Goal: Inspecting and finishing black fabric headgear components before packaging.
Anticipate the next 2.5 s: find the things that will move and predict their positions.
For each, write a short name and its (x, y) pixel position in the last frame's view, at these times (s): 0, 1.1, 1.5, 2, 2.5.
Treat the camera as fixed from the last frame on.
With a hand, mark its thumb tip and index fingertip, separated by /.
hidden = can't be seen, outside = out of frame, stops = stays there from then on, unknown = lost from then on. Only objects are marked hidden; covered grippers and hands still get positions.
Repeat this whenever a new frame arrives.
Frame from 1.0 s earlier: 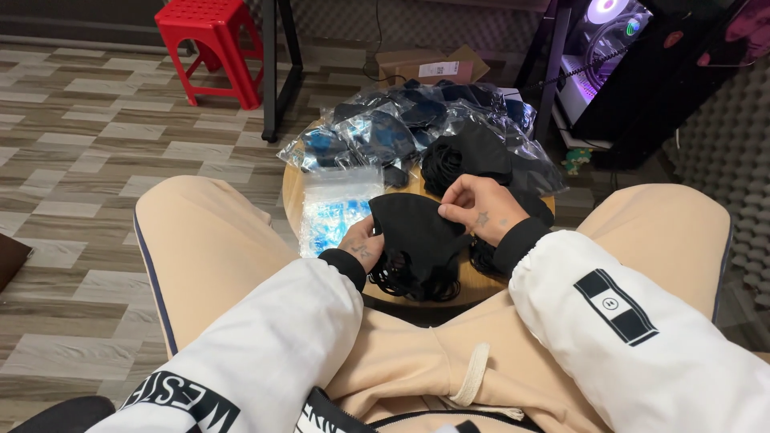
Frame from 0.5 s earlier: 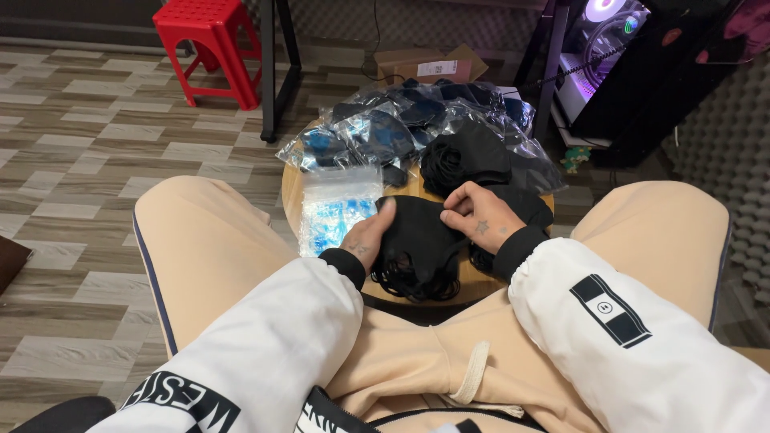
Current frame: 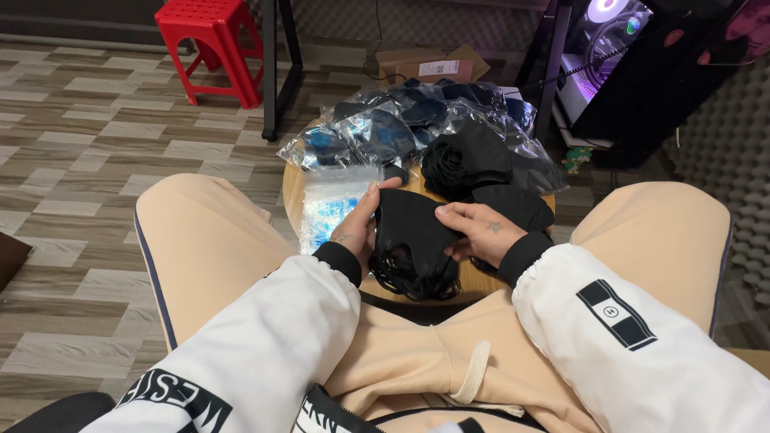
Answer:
bunch of black fabric masks: (415, 243) (434, 243) stops
clear plastic bag with blue print: (338, 210) (338, 210) (350, 224) stops
left hand: (373, 182)/(393, 178) (358, 228)/(335, 219) (349, 228)/(324, 216) (333, 236)/(312, 221) (346, 205)/(342, 206)
right hand: (438, 211)/(433, 220) (450, 232)/(454, 226) (449, 236)/(452, 231) (441, 237)/(447, 228) (450, 236)/(448, 232)

